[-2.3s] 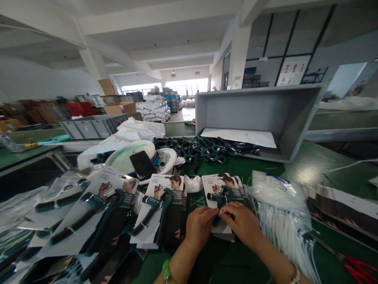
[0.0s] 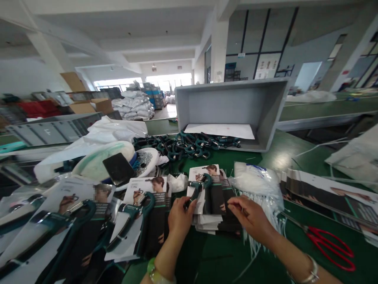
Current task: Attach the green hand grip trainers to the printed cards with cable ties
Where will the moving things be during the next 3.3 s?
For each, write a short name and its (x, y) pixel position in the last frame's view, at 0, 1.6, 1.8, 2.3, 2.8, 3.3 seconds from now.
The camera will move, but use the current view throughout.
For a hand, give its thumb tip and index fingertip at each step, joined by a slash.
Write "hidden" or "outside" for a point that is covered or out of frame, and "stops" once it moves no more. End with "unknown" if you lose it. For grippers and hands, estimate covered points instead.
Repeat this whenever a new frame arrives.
green hand grip trainer: (202, 192) (216, 190) (217, 190) (214, 186) (215, 186) (211, 191)
white cable tie: (194, 200) hidden hidden (217, 194) (217, 193) hidden
red-handled scissors: (313, 234) (313, 235) (306, 240) (232, 201) (231, 201) (234, 208)
left hand: (194, 201)/(191, 200) (214, 195)/(213, 197) (212, 195)/(213, 198) (211, 196)/(212, 201) (212, 196)/(212, 201) (202, 200)/(199, 199)
right hand: (232, 205)/(228, 206) (329, 251)/(309, 229) (305, 244)/(288, 224) (239, 199)/(227, 191) (234, 197)/(227, 194) (234, 223)/(232, 209)

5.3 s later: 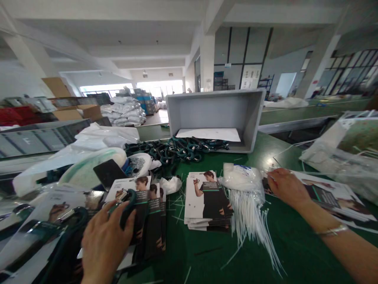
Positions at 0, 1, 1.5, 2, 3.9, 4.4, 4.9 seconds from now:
red-handled scissors: (270, 181) (281, 185) stops
printed backing card: (206, 196) (206, 194) (203, 194) (210, 206) (199, 213) (185, 216) (212, 211)
white cable tie: hidden (243, 203) (229, 208) (234, 195) (204, 201) (182, 204) (208, 200)
left hand: (132, 213)/(126, 203) (192, 193)/(186, 193) (190, 192)/(185, 190) (205, 203)/(199, 192) (193, 209)/(203, 211) (188, 211)/(189, 208) (197, 212)/(199, 211)
right hand: (268, 180)/(266, 180) (241, 196)/(242, 201) (227, 205)/(230, 206) (231, 203)/(231, 200) (208, 209)/(201, 212) (200, 215)/(195, 215) (208, 199)/(202, 199)

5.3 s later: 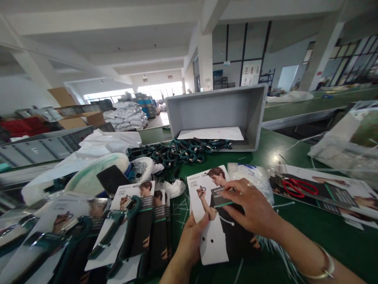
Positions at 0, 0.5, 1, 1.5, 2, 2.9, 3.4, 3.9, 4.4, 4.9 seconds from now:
printed backing card: (219, 215) (206, 200) (211, 201) (211, 201) (207, 200) (205, 198) (208, 200) (208, 199) (206, 199) (203, 196)
white cable tie: (222, 205) (210, 191) (213, 194) (213, 193) hidden hidden hidden hidden hidden hidden
white cable tie: hidden hidden (246, 203) (242, 194) (217, 213) (209, 210) (218, 212) (220, 211) (217, 210) (211, 206)
left hand: (208, 217)/(206, 205) (201, 199)/(197, 190) (201, 210)/(194, 199) (205, 214)/(196, 200) (201, 216)/(195, 203) (201, 210)/(200, 203) (206, 215)/(200, 217) (204, 214)/(201, 211) (198, 209)/(191, 214) (201, 207)/(195, 209)
right hand: (228, 202)/(222, 195) (246, 193)/(242, 191) (254, 205)/(247, 207) (241, 180)/(242, 186) (213, 194)/(217, 200) (213, 209)/(217, 216) (221, 215)/(226, 220) (228, 210)/(235, 220) (223, 207)/(227, 213) (221, 219)/(215, 204)

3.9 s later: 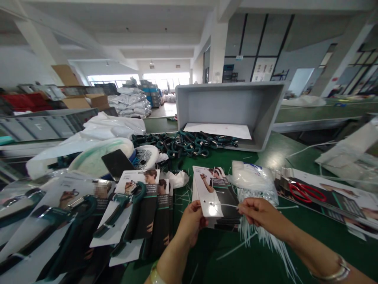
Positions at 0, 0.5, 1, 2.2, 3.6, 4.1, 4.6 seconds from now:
printed backing card: (215, 192) (214, 192) (212, 189) (216, 189) (198, 195) (214, 194) (210, 188)
white cable tie: (227, 205) (224, 204) (219, 200) (227, 205) (193, 199) (196, 202) (196, 200)
green hand grip trainer: hidden hidden hidden hidden hidden (217, 140) (211, 135)
left hand: (210, 207)/(206, 204) (205, 201)/(197, 205) (210, 199)/(203, 201) (229, 200)/(226, 205) (200, 198)/(182, 185) (201, 203)/(196, 190) (204, 205)/(197, 189)
right hand: (237, 206)/(242, 216) (231, 202)/(233, 209) (228, 213)/(222, 198) (235, 202)/(229, 199) (228, 206)/(217, 199) (213, 146)/(211, 142) (210, 136)/(212, 136)

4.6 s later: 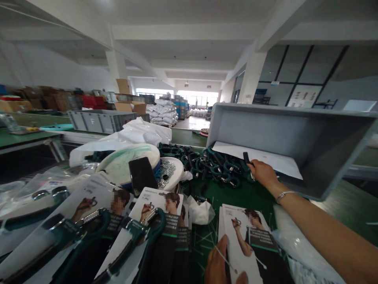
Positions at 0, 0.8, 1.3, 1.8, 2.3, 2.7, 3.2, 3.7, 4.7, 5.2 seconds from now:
printed backing card: (248, 246) (264, 273) (267, 278) (266, 275) (264, 278) outside outside stops
white cable tie: (247, 238) hidden hidden hidden hidden hidden (255, 243) (254, 248) (269, 264) (269, 263)
green hand grip trainer: (249, 164) (279, 253) (257, 243) (268, 218) (258, 257) (257, 268) (256, 261) (251, 262) (265, 262) (264, 260)
left hand: (239, 275)/(227, 238) (240, 279)/(228, 241) (240, 281)/(234, 245) (241, 280)/(236, 249) (239, 273)/(230, 242) (230, 256)/(220, 233) (260, 240)/(253, 227) (258, 235)/(256, 236) (265, 267)/(270, 264) (264, 268)/(270, 265)
right hand: (248, 165)/(250, 166) (271, 214)/(288, 234) (276, 247)/(266, 235) (298, 234)/(287, 216) (288, 271)/(284, 279) outside/(274, 259) outside outside (274, 276)/(269, 281) (272, 273)/(270, 282)

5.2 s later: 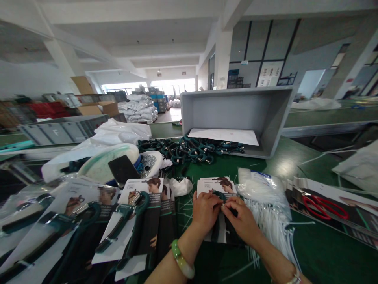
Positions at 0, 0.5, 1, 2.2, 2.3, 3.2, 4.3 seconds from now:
left hand: (220, 205)/(224, 203) (216, 206)/(222, 196) (219, 198)/(220, 198) (209, 207)/(212, 198) (210, 206)/(214, 199) (219, 196)/(214, 192) (208, 213)/(212, 210)
right hand: (223, 206)/(223, 212) (222, 205)/(224, 212) (223, 204)/(219, 199) (223, 200)/(221, 202) (224, 205)/(223, 208) (236, 215)/(230, 217) (219, 210)/(217, 211)

